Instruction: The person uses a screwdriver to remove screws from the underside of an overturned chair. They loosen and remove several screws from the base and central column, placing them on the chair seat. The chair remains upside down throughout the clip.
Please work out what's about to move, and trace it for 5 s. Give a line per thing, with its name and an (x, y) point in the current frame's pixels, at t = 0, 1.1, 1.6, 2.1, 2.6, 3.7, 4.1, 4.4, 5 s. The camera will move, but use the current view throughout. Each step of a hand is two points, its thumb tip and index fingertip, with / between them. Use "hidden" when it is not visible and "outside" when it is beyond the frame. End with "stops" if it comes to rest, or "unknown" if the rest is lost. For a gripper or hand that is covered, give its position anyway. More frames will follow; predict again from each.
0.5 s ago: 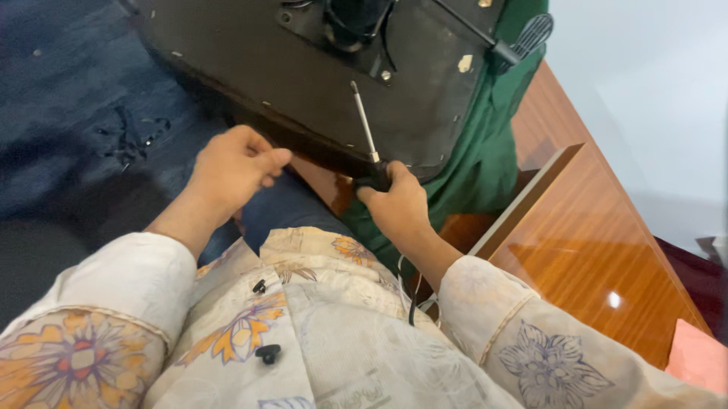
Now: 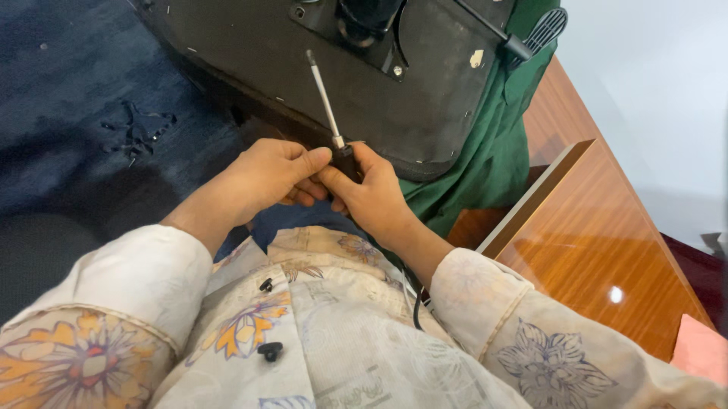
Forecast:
black-handled screwdriver: (339, 144) (347, 4) (355, 1) (393, 5) outside (483, 1) (482, 4) stops
black office chair seat: (347, 48) (357, 45) (361, 33) (380, 25) (381, 37) (402, 42) (400, 46) (400, 48) (395, 49)
left hand: (324, 154)/(318, 180) (275, 125)/(254, 118) (278, 134)/(260, 130) (286, 135)/(262, 137) (269, 115)/(245, 119) (333, 181)/(306, 179) (338, 198)/(312, 197) (340, 203)/(314, 200) (316, 154)/(298, 146)
right hand: (321, 169)/(329, 169) (365, 35)/outside (373, 33)/outside (406, 38)/outside (412, 42)/outside (450, 53)/outside (452, 58)/(465, 4) (452, 56)/(464, 1) (448, 54)/outside

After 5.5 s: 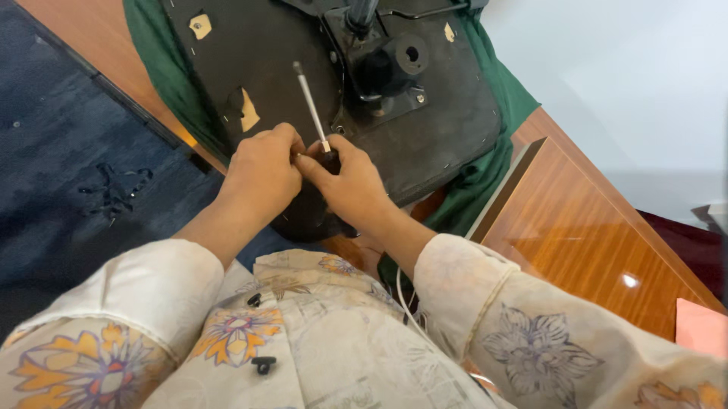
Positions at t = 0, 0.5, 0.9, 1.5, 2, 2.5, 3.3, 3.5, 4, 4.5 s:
black-handled screwdriver: (325, 148) (348, 152) (378, 120) (371, 106) (375, 118) (354, 155) (376, 155) (377, 154) (382, 151) (381, 148)
left hand: (294, 159)/(295, 149) (309, 180)/(311, 162) (310, 204)/(316, 178) (309, 207)/(315, 184) (309, 205)/(315, 185) (312, 192)/(312, 146) (361, 195)/(357, 129) (360, 194)/(356, 128) (355, 191)/(344, 124) (331, 171)/(312, 114)
right hand: (302, 161)/(312, 157) (321, 167)/(322, 162) (349, 135)/(356, 131) (353, 120)/(354, 120) (352, 133)/(358, 127) (355, 189)/(356, 149) (389, 181)/(385, 160) (390, 182)/(387, 160) (394, 173)/(391, 154) (394, 170)/(393, 152)

